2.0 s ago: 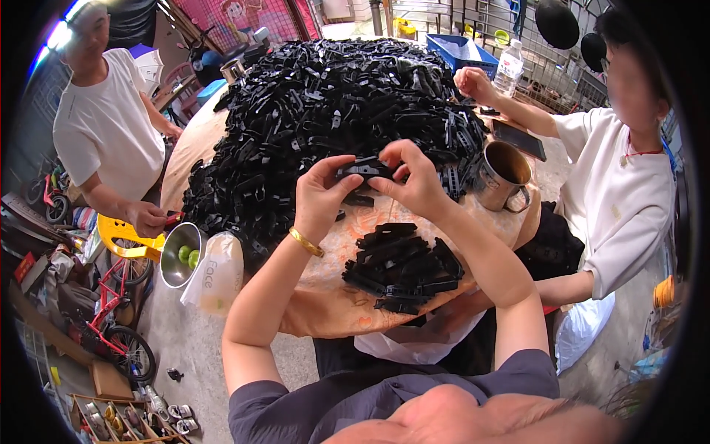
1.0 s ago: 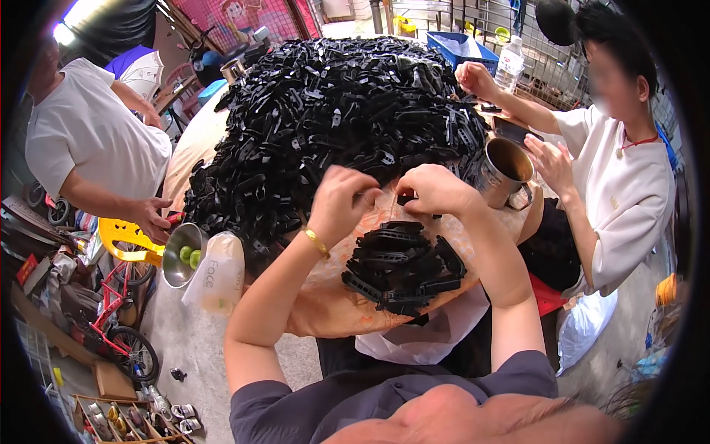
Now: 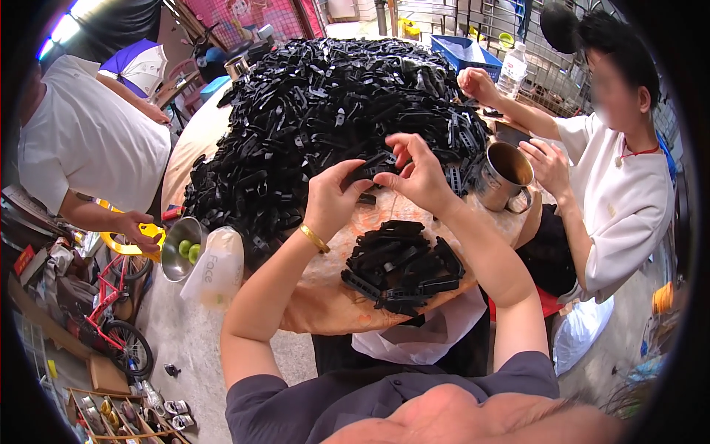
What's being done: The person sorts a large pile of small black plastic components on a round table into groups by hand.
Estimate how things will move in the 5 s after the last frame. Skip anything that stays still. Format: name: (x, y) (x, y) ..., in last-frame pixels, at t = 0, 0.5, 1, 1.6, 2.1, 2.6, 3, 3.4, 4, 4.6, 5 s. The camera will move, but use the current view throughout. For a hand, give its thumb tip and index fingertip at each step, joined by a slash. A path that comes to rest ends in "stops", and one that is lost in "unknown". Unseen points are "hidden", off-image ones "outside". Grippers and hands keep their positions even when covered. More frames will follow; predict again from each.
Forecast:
black plastic piece: (369, 168) (373, 174) (407, 227) hidden hidden hidden hidden hidden hidden hidden hidden
black plastic piece: hidden hidden hidden (378, 181) (367, 176) (370, 180) (385, 197) hidden hidden hidden hidden
left hand: (368, 183)/(361, 163) (365, 185)/(364, 163) (376, 210)/(390, 205) (341, 193)/(350, 183) (354, 167)/(364, 162) (370, 189)/(370, 170) (385, 208)/(388, 188) (376, 200)/(380, 185) (354, 175)/(353, 169) (362, 179)/(359, 161) (368, 180)/(361, 161)
right hand: (380, 171)/(387, 152) (381, 186)/(383, 164) (392, 186)/(389, 177) (382, 187)/(378, 173) (378, 185)/(374, 172) (380, 192)/(374, 169) (388, 161)/(383, 160) (374, 196)/(369, 181) (386, 174)/(378, 151) (372, 181)/(374, 167) (375, 179)/(374, 158)

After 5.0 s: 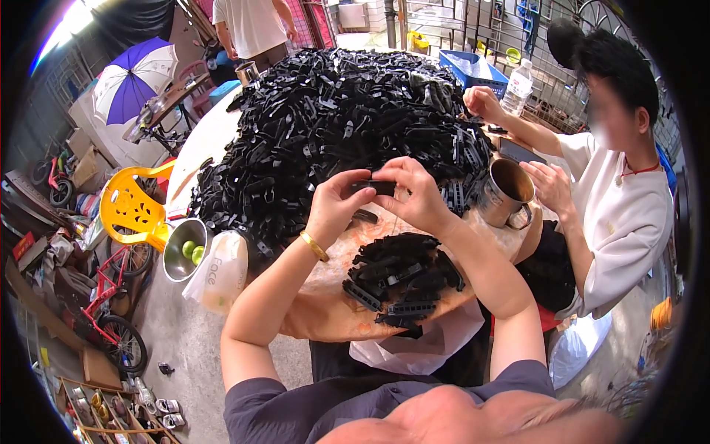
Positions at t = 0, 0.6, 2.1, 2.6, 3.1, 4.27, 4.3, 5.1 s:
black plastic piece: hidden hidden (365, 189) (368, 189) (377, 193) (398, 231) stops
left hand: (372, 192)/(367, 173) (373, 197)/(376, 181) (365, 198)/(363, 173) (369, 199)/(370, 167) (373, 206)/(376, 176) (426, 362)/(436, 337) (427, 379)/(439, 353) (406, 378)/(420, 371)
right hand: (379, 192)/(379, 171) (387, 180)/(380, 176) (376, 189)/(368, 181) (379, 193)/(373, 181) (384, 204)/(382, 179) (413, 296)/(426, 235) (413, 295)/(424, 234) (416, 362)/(424, 345)

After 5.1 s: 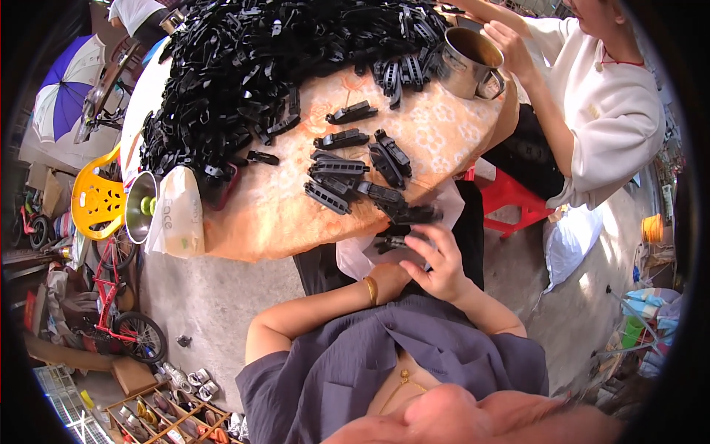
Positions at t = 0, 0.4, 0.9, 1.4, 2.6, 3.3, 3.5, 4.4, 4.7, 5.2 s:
large heap of black plastic parts: (266, 53) (266, 53) (266, 53) (266, 53) (266, 53) (261, 39) (266, 36) (286, 26) (293, 22) (282, 30)
small batch of black plastic pieces: (361, 174) (358, 176) (351, 163) (398, 213) (398, 229) hidden hidden hidden hidden hidden
white plastic bag: (399, 235) (388, 250) (392, 245) (379, 257) (395, 242) (402, 241) stops
left hand: (404, 280)/(417, 270) (407, 277)/(420, 265) (407, 274)/(419, 264) (407, 280)/(420, 267) (406, 288)/(417, 269) (232, 85)/(194, 98) (229, 50)/(195, 61) outside outside (358, 100)/(344, 66)
right hand: (407, 260)/(412, 239) (375, 235)/(369, 168) (336, 172)/(318, 140) (393, 221)/(393, 198) (418, 244)/(416, 230) (327, 96)/(341, 50) (334, 50)/(361, 8) (306, 104)/(304, 62) (313, 91)/(322, 72) (356, 40)/(370, 22)

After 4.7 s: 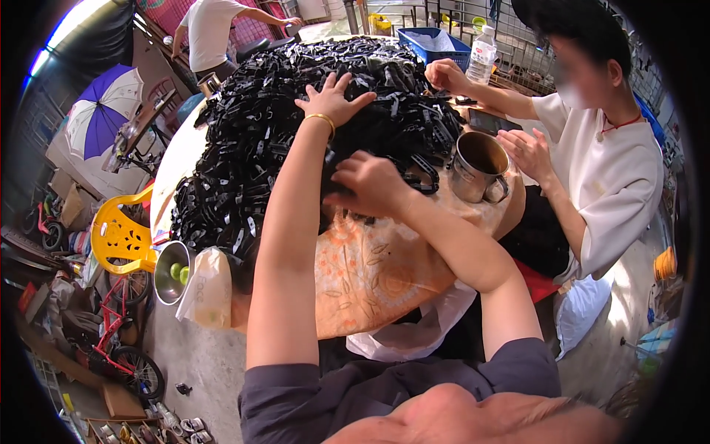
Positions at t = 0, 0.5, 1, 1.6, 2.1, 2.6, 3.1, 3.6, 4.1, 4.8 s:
large heap of black plastic parts: (319, 124) (311, 128) (313, 128) (304, 133) stops
black plastic piece: hidden hidden hidden hidden hidden (309, 173) (322, 195) (336, 188) (371, 282) (371, 282)
left hand: (375, 98)/(346, 75) (375, 203)/(363, 168) (332, 194)/(334, 170) (347, 221)/(353, 211) (339, 213)/(346, 203) (312, 176)/(300, 161) (340, 188)/(336, 170) (340, 192)/(337, 165) (364, 237)/(360, 229) (338, 192)/(332, 171)
right hand: (335, 194)/(344, 176) (375, 141)/(388, 121) (340, 155)/(349, 130) (372, 190)/(373, 166) (385, 194)/(374, 185) (344, 177)/(337, 167) (348, 190)/(335, 175) (351, 192)/(347, 168) (366, 208)/(365, 196) (377, 213)/(371, 193)

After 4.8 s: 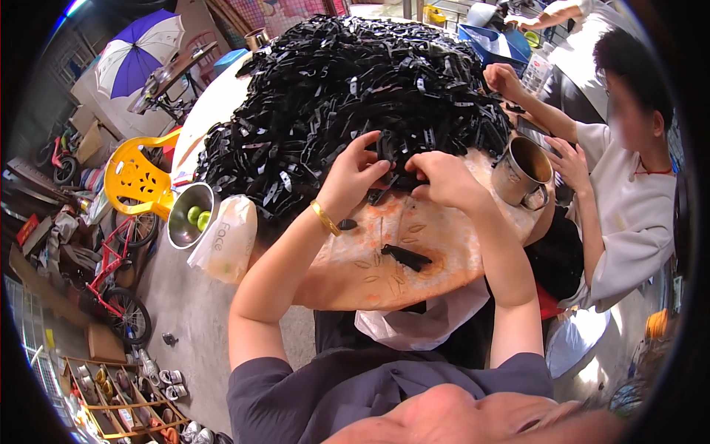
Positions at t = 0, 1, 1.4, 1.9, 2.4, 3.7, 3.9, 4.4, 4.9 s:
black plastic piece: (385, 150) (389, 166) (399, 165) (415, 244) stops
black plastic piece: hidden hidden hidden hidden hidden (402, 168) (393, 169) (400, 267) (400, 267)
left hand: (386, 163)/(382, 142) (395, 169)/(394, 157) (396, 173)/(397, 150) (394, 202)/(382, 189) (376, 170)/(371, 166) (386, 179)/(386, 161) (395, 188)/(394, 172) (409, 196)/(400, 180) (370, 147)/(375, 136)
right hand: (417, 194)/(414, 173) (404, 171)/(395, 156) (409, 177)/(402, 158) (424, 142)/(421, 130) (424, 146)/(425, 146) (401, 182)/(399, 159) (412, 164)/(408, 153) (426, 166)/(428, 162) (407, 185)/(402, 172)

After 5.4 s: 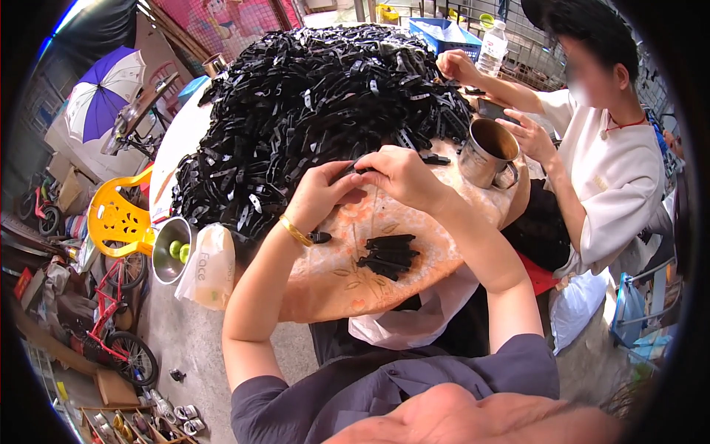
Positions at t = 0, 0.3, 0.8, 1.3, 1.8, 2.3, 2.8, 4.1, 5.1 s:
black plastic piece: (353, 170) (368, 170) (370, 193) (390, 238) stops
black plastic piece: hidden hidden hidden hidden hidden (337, 151) (333, 156) hidden (396, 220)
black plastic piece: hidden hidden hidden hidden hidden (398, 136) (375, 147) hidden hidden
left hand: (355, 171)/(358, 166) (351, 178)/(355, 172) (360, 209)/(363, 193) (352, 198)/(341, 188) (342, 171)/(338, 165) (326, 150)/(336, 148) (322, 151)/(336, 157) (389, 210)/(381, 197) (362, 179)/(352, 166)
right hand: (362, 177)/(361, 165) (364, 182)/(359, 159) (374, 148)/(367, 146) (365, 178)/(368, 160) (377, 157)/(370, 142) (390, 140)/(381, 127) (365, 156)/(367, 142) (368, 121)/(369, 99) (380, 137)/(380, 121)

